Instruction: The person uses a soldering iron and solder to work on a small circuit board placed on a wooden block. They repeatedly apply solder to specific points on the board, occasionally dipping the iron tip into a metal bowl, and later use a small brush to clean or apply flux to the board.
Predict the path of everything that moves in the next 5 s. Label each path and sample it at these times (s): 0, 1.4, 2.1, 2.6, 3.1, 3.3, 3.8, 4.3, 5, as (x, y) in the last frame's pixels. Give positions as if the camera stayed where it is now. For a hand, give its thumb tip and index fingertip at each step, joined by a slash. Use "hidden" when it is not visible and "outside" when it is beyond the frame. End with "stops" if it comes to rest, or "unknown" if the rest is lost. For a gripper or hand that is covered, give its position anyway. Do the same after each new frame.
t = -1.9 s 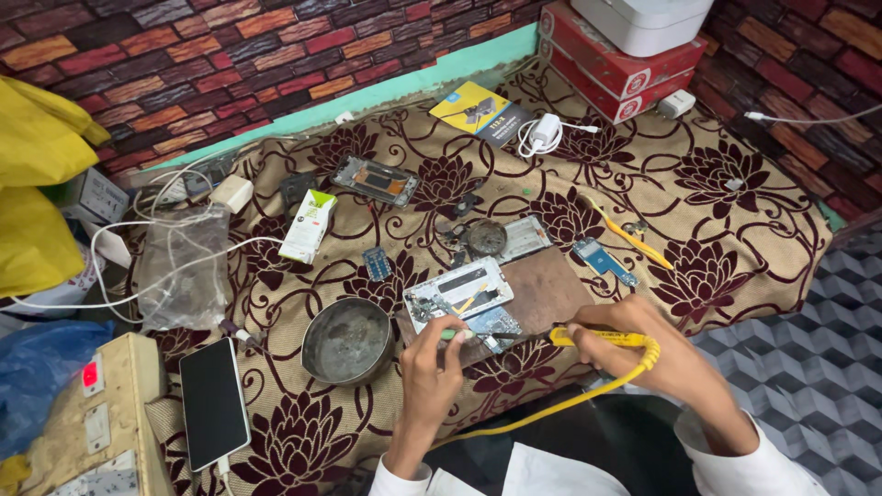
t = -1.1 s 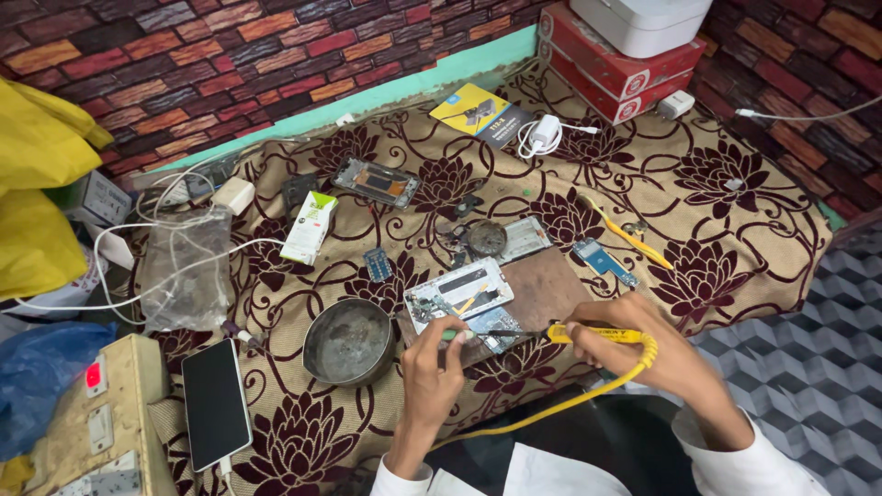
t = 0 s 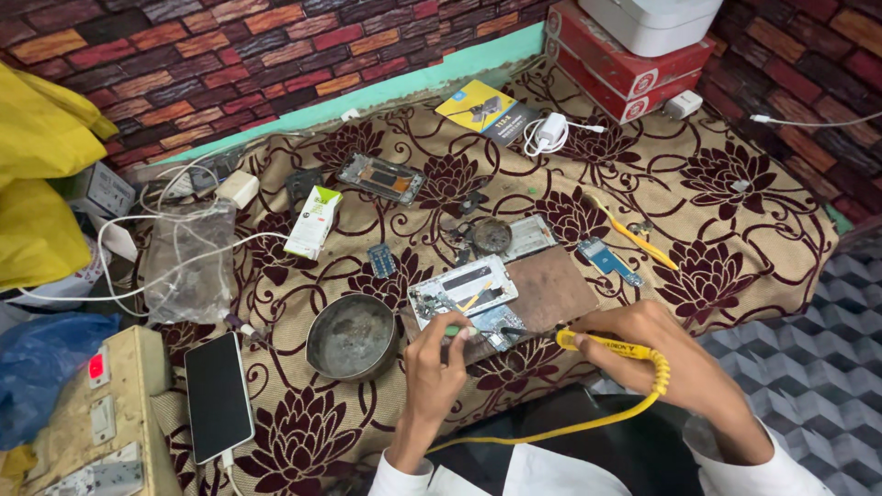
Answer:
right hand: (581, 345)/(585, 344) (570, 359)/(577, 357) (576, 361)/(567, 344) (584, 356)/(569, 337) (580, 352)/(574, 333) (587, 362)/(571, 333) (581, 335)/(582, 342) (587, 353)/(571, 329) (578, 340)/(580, 342)

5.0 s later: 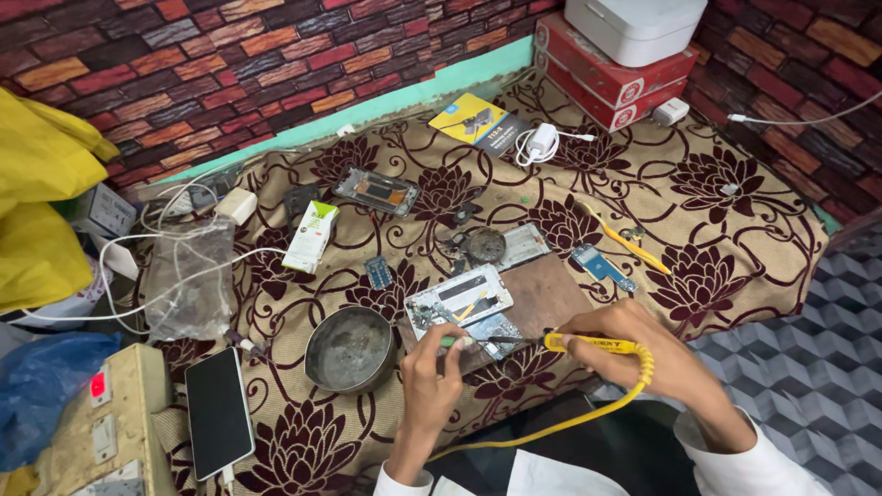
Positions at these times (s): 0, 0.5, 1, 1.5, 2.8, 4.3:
yellow soldering iron: (561, 342) (563, 340) (560, 347) (567, 364) (566, 365) (564, 379)
right hand: (570, 345)/(573, 347) (572, 343)/(561, 335) (570, 363)/(563, 344) (578, 378)/(565, 357) (577, 383)/(560, 361) (582, 410)/(549, 376)

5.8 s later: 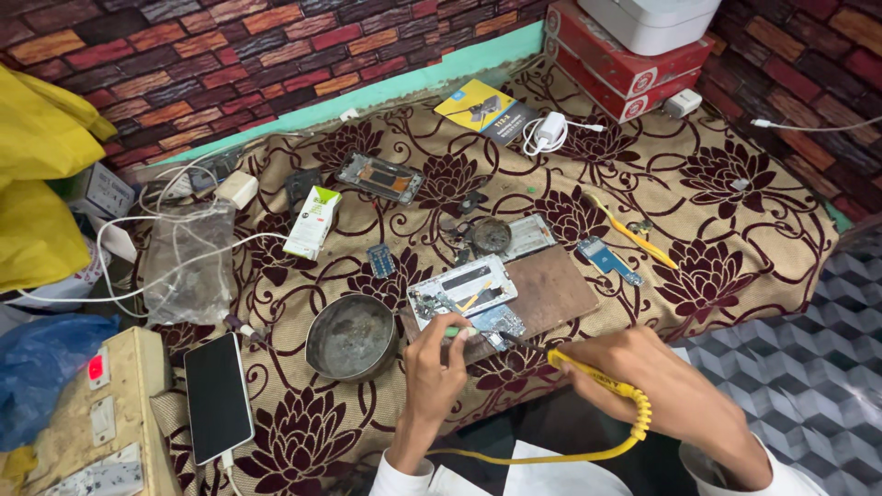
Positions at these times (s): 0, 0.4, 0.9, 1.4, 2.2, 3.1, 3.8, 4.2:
right hand: (570, 377)/(569, 361) (573, 384)/(580, 374) (570, 387)/(567, 369) (579, 395)/(575, 378) (583, 396)/(570, 375) (572, 385)/(570, 372) stops

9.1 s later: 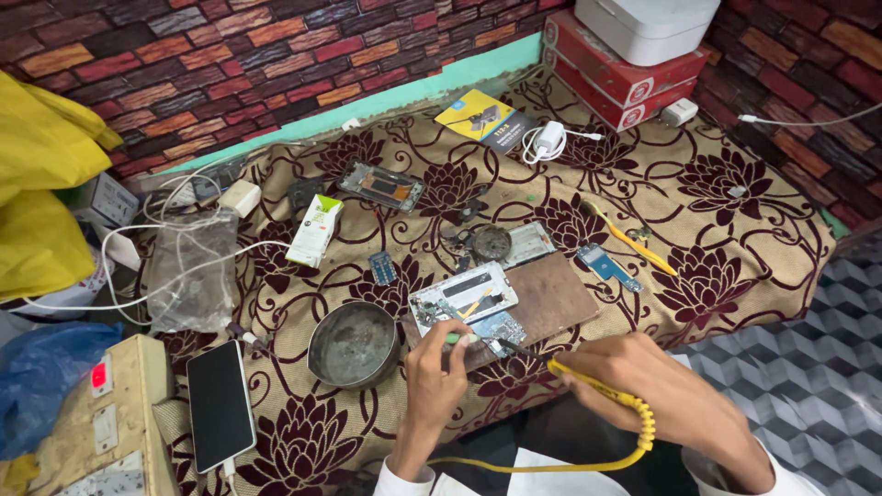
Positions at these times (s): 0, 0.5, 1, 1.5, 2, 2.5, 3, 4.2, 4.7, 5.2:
yellow soldering iron: (564, 369) (570, 380) (570, 375) (567, 376) (566, 371) (564, 369) (568, 377) (565, 367) (568, 355) (569, 344)
right hand: (578, 391)/(570, 373) (584, 401)/(567, 376) (582, 395)/(566, 369) (580, 395)/(565, 373) (578, 396)/(563, 371) (576, 393)/(569, 376) (580, 396)/(561, 370) (572, 386)/(576, 374) (577, 373)/(570, 358) (574, 340)/(582, 352)

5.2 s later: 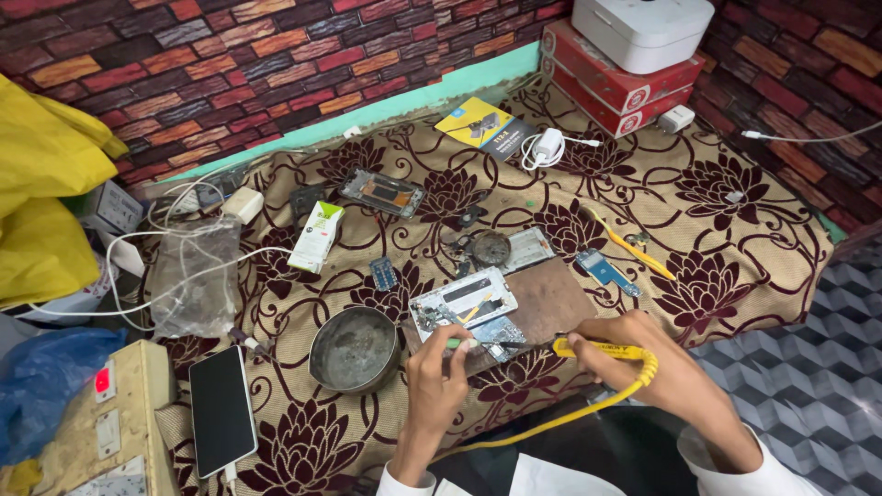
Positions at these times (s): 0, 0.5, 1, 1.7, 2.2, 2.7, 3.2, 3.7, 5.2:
yellow soldering iron: (571, 347) (569, 358) (572, 353) (571, 350) (571, 357) (572, 344) (571, 343) (547, 321) (397, 326)
thin green-handled tool: (459, 344) (459, 343) (459, 345) (461, 344) (460, 340) (459, 341) (459, 340) (421, 346) (325, 363)
left hand: (467, 342)/(466, 332) (466, 343)/(465, 333) (466, 343)/(465, 333) (468, 342)/(466, 332) (465, 342)/(465, 332) (467, 341)/(465, 330) (465, 341)/(465, 331) (431, 338)/(432, 332) (316, 384)/(299, 391)
right hand: (575, 343)/(583, 354) (578, 364)/(573, 357) (584, 369)/(565, 347) (584, 354)/(571, 335) (581, 373)/(565, 352) (579, 345)/(583, 348) (580, 347)/(569, 338) (558, 333)/(550, 318) (401, 340)/(395, 322)

